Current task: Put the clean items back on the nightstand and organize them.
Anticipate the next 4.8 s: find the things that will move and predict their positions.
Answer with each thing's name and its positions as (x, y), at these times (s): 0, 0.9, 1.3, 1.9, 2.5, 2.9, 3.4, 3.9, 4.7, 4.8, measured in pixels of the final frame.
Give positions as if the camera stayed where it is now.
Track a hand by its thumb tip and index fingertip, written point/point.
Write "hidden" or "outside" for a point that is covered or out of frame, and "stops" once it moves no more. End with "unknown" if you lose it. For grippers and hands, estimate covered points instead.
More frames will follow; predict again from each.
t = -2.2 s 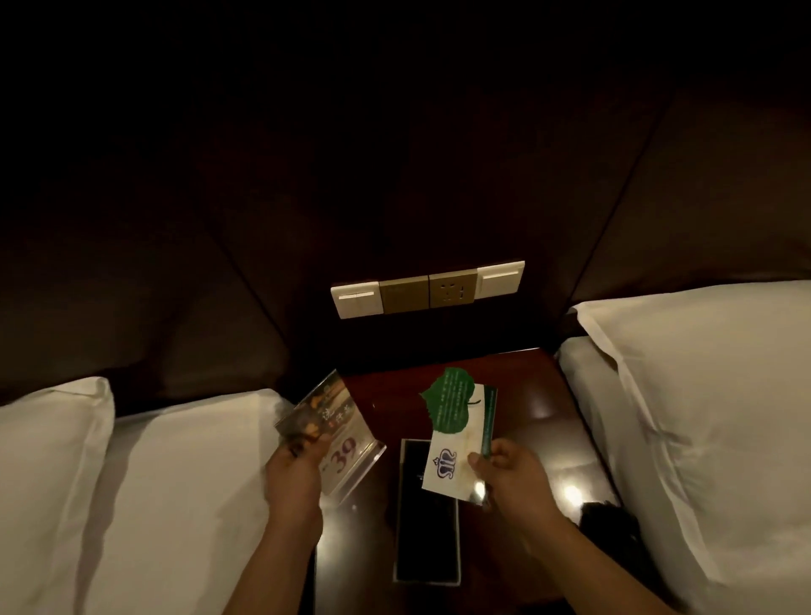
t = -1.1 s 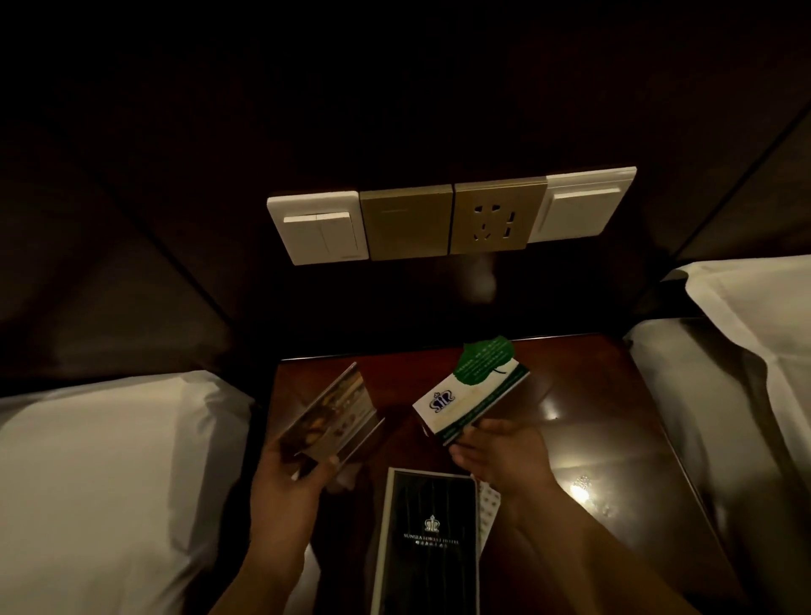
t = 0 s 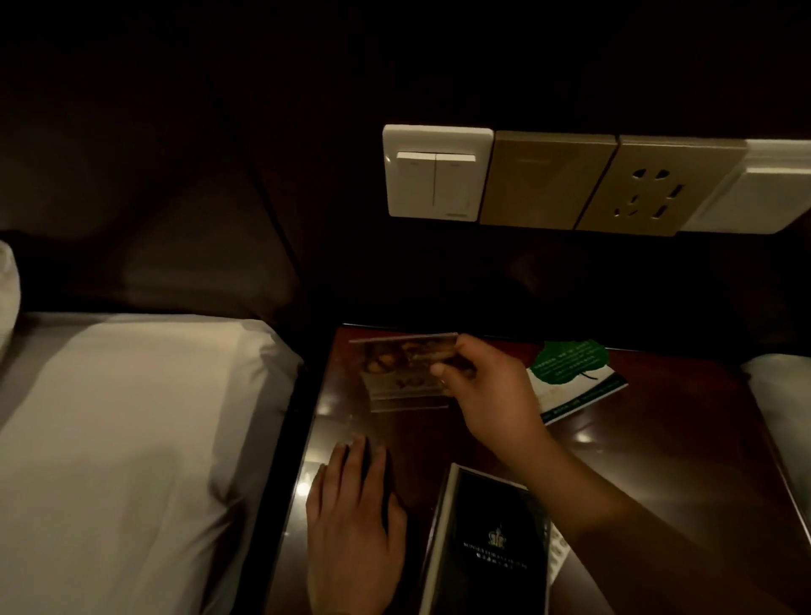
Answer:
acrylic sign stand with 39 advert: (405, 372) (403, 347) stops
white sign with green leaf: (566, 380) (566, 380) (549, 390) (549, 405) (546, 412) (542, 391) (539, 369) (530, 361) (522, 360) (521, 360)
left hand: (391, 504)/(381, 461) (393, 492)/(382, 450) (394, 492)/(382, 452) (394, 493)/(382, 450) (465, 434)/(456, 387) (485, 415)/(498, 379) (489, 401)/(481, 362) (390, 395)/(374, 370) (359, 346)/(372, 344) (359, 347)/(372, 345)
right hand: (437, 364)/(433, 354) (444, 357)/(450, 321) (581, 368)/(607, 354) (598, 409)/(605, 400) (586, 425)/(595, 406) (581, 397)/(589, 380) (575, 374)/(588, 366) (571, 373)/(581, 359) (564, 371)/(575, 355) (565, 370)/(575, 355)

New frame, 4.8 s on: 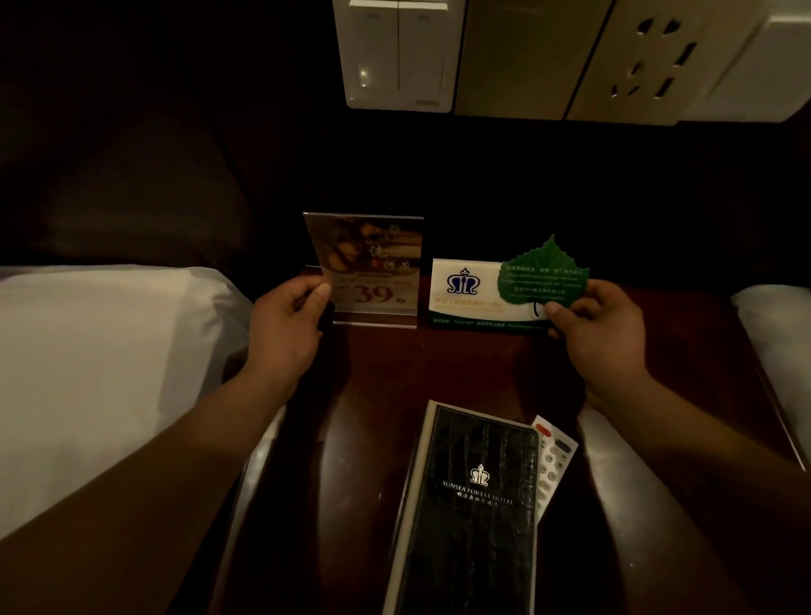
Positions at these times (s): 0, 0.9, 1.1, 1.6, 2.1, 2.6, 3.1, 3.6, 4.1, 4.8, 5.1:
black leather hotel folder: (470, 512) (470, 512) (469, 547) (358, 542) (356, 543) (358, 541) (373, 545) (367, 551) (360, 538) (369, 522) (368, 526)
white remote control: (553, 458) (553, 458) (553, 458) (553, 458) (436, 446) (393, 416) (352, 420) stops
left hand: (322, 282)/(336, 277) (415, 508)/(380, 432) outside/(440, 499) outside/(375, 563) outside/(311, 553) outside/(359, 564) outside/(370, 590) outside/(277, 532) outside/(286, 540) outside/(270, 548) outside/(307, 581)
right hand: (551, 302)/(561, 287) (593, 447)/(599, 429) (577, 549)/(568, 533) outside (453, 430)/(462, 398) (425, 382)/(404, 381) (443, 429)/(425, 420) (394, 568)/(409, 505) outside/(411, 551) (401, 599)/(403, 537) (344, 417)/(361, 360)

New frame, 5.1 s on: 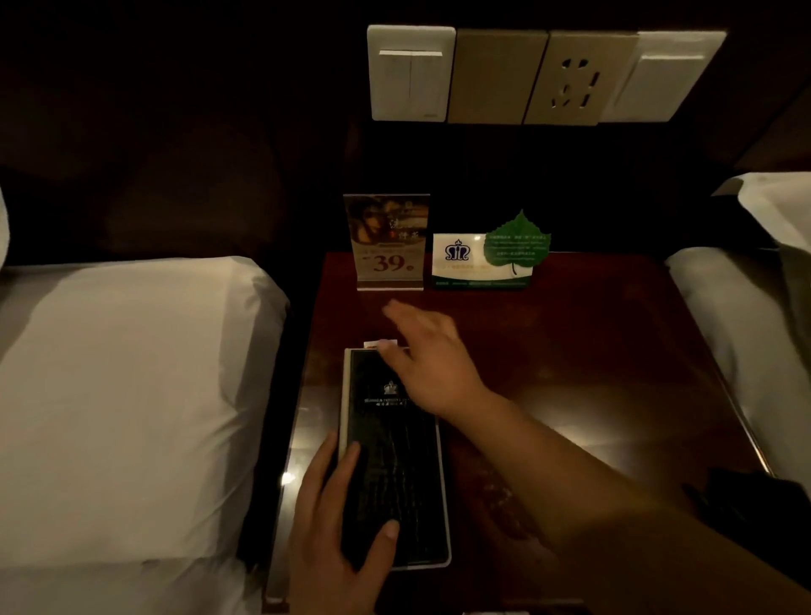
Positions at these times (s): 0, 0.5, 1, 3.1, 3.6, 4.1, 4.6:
left hand: (397, 522)/(365, 441) (399, 528)/(382, 459) (399, 528)/(381, 461) unknown
right hand: (380, 338)/(387, 303) (350, 338)/(365, 340) (367, 338)/(376, 310) unknown

